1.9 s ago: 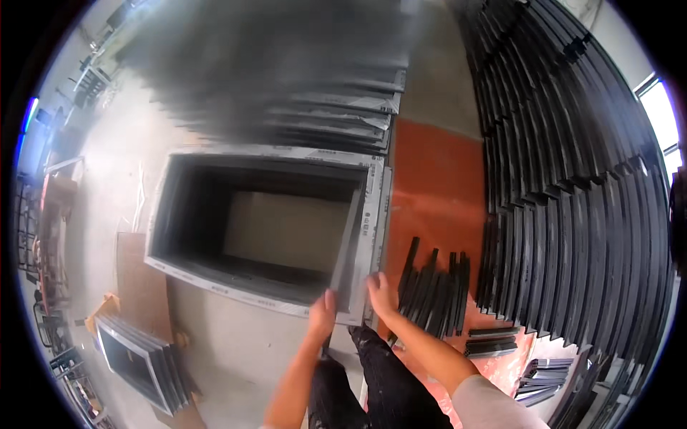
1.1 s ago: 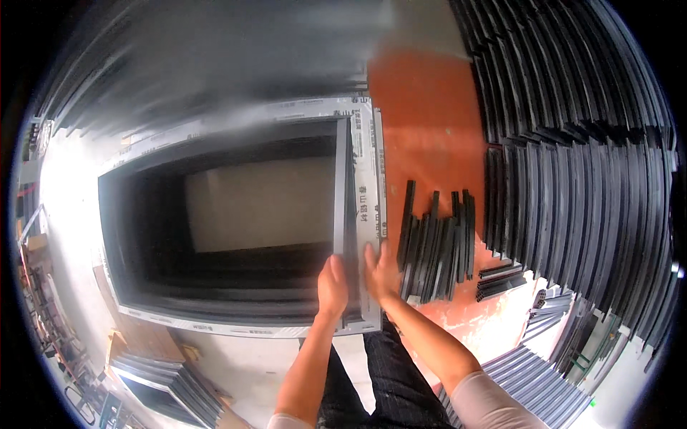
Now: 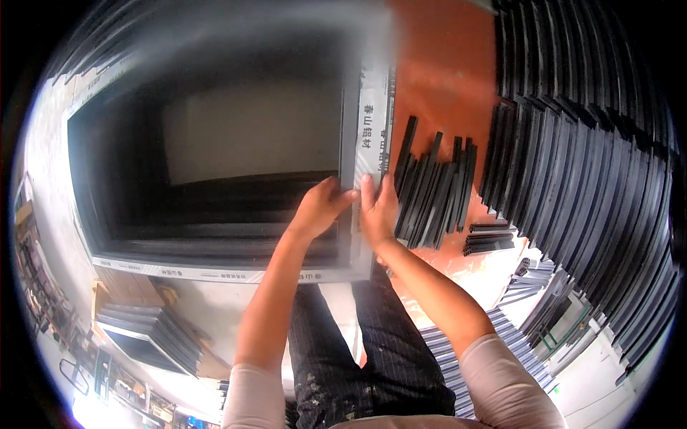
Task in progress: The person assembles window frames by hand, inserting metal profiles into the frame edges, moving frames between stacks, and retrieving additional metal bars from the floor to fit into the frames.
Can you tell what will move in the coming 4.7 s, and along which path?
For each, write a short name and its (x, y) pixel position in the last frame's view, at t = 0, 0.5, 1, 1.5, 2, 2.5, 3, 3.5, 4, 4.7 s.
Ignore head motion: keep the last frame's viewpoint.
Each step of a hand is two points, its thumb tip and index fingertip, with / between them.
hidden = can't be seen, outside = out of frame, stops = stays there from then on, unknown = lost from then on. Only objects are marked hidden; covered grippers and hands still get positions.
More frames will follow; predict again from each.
short dark gray metal bar: (349, 156) (356, 150) (351, 143) stops
long dark gray metal bar: hidden hidden hidden hidden hidden hidden (119, 246) (93, 254) (176, 259) (181, 251)
left hand: (355, 192)/(343, 194) (364, 191)/(342, 197) (357, 196)/(336, 200) (361, 227)/(343, 222) (283, 244)/(270, 238) (192, 252)/(190, 246) (116, 234)/(139, 218) (83, 248)/(89, 255) (164, 277)/(157, 264) (185, 254)/(179, 243)
right hand: (366, 180)/(375, 180) (372, 168)/(380, 169) (342, 100)/(395, 80) (352, 87)/(394, 79) unknown

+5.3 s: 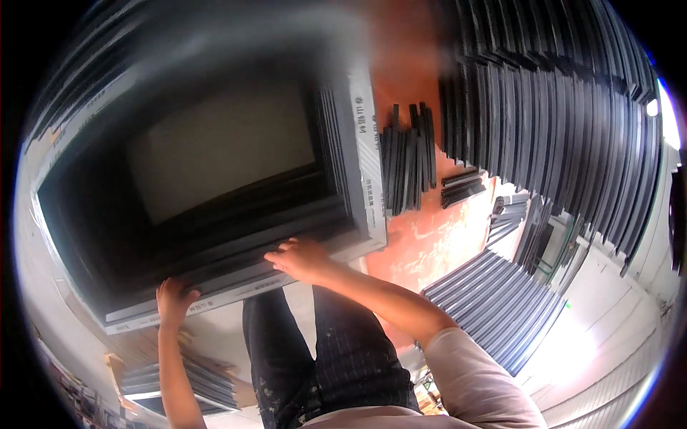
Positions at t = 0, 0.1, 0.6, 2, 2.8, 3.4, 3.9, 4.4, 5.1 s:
long dark gray metal bar: (231, 280) (232, 278) (231, 272) (181, 107) (186, 100) (113, 277) hidden hidden hidden
left hand: (196, 296)/(187, 285) (195, 298)/(184, 285) (198, 296)/(185, 283) (89, 149)/(99, 144) (81, 147)/(89, 143) (82, 336)/(75, 301) unknown
right hand: (276, 268)/(272, 259) (275, 269)/(273, 261) (275, 267)/(275, 254) (233, 96)/(233, 88) (319, 141)/(318, 129) (367, 357)/(346, 267) unknown

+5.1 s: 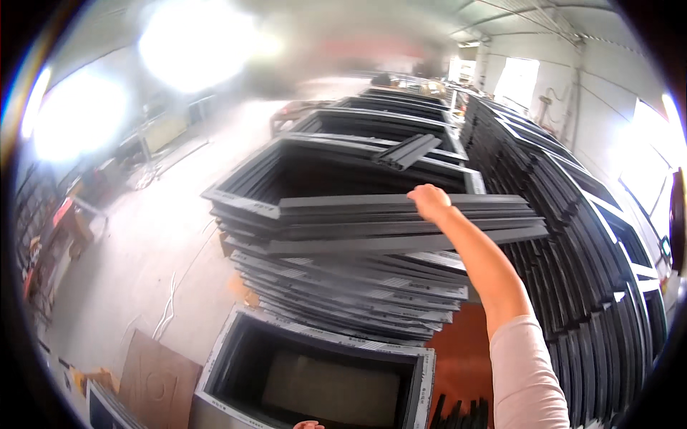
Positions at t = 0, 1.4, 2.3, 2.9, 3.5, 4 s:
long dark gray metal bar: (403, 199) (291, 303) (341, 353) (331, 353) (337, 353) (338, 351)
left hand: (312, 423)/(317, 424) (325, 401)/(326, 390) (327, 350)/(328, 353) (314, 344)/(313, 347) (312, 343)/(317, 346) (308, 340)/(311, 340)
right hand: (418, 203)/(413, 202) (402, 298)/(383, 280) (379, 372)/(378, 359) (387, 410)/(387, 404) (383, 411)/(383, 406) (384, 400)/(385, 396)

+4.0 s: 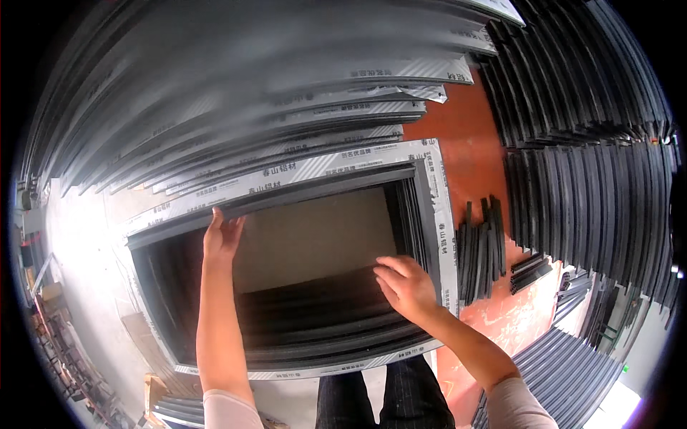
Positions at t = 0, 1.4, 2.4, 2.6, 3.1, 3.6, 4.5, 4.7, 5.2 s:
long dark gray metal bar: (268, 199) (274, 195) (269, 196) (267, 198) (278, 230) (276, 222) (257, 207) stops
left hand: (215, 209)/(222, 204) (210, 201)/(220, 200) (205, 211)/(210, 205) (202, 211)/(207, 207) (178, 248)/(194, 242) (196, 235)/(207, 230) (213, 212)/(223, 214) stops
right hand: (382, 280)/(379, 271) (426, 248)/(448, 221) (421, 247)/(444, 220) (424, 248)/(446, 220) (385, 250)/(385, 236) (361, 191)/(365, 193) (374, 175)/(371, 175) stops

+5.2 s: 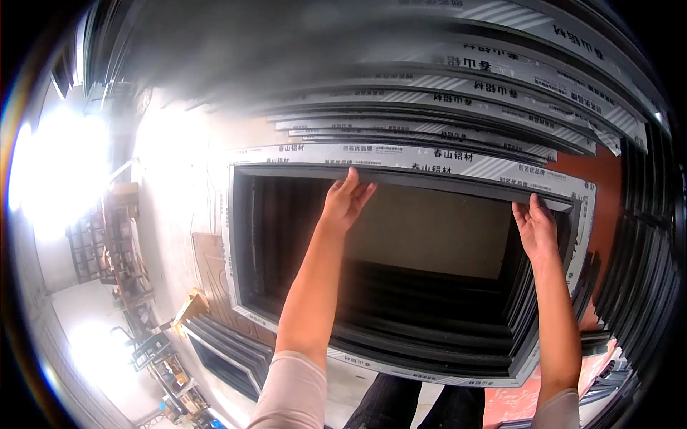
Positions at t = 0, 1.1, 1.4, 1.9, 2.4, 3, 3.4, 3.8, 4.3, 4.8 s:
long dark gray metal bar: (406, 179) (440, 178) (452, 183) (453, 181) (440, 178) (428, 178) (424, 183) (412, 284) (69, 119) hidden
left hand: (351, 169)/(361, 172) (380, 166)/(390, 174) (476, 176)/(478, 182) (481, 175)/(481, 177) (448, 169)/(454, 171) (419, 168)/(425, 175) (418, 176)/(424, 183) (414, 291)/(402, 278) outside outside/(222, 428)
right hand: (533, 196)/(529, 194) (557, 264)/(577, 252) (543, 271)/(581, 251) (539, 270)/(575, 249) (545, 272)/(580, 251) (556, 217)/(588, 184) (516, 194)/(503, 171) (507, 310)/(510, 283) unknown

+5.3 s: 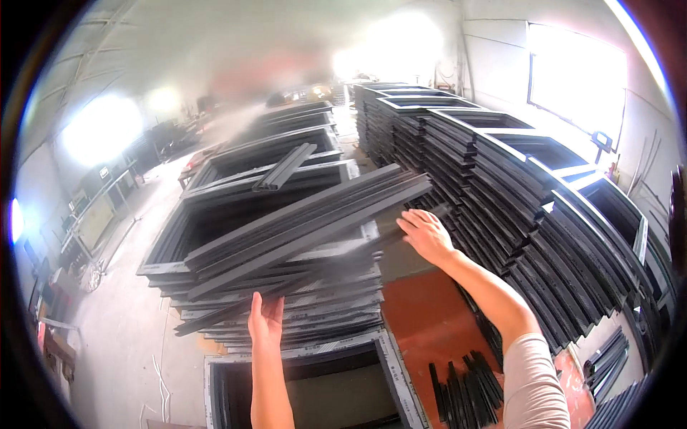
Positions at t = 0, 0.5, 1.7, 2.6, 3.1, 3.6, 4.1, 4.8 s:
long dark gray metal bar: (317, 272) (311, 248) (314, 238) (314, 238) (314, 238) hidden hidden hidden
long dark gray metal bar: hidden hidden (605, 230) (417, 395) (280, 396) (321, 418) (294, 412) outside
left hand: (257, 293)/(264, 293) (279, 270)/(273, 260) (358, 403)/(365, 402) (453, 396)/(447, 392) (295, 408)/(289, 412) (326, 424)/(313, 421) (302, 408)/(304, 409) outside
right hand: (406, 239)/(402, 221) (452, 332)/(450, 324) (628, 260)/(627, 257) (517, 391)/(514, 377) (380, 427)/(370, 419) (351, 424)/(343, 414) outside/(375, 421) outside

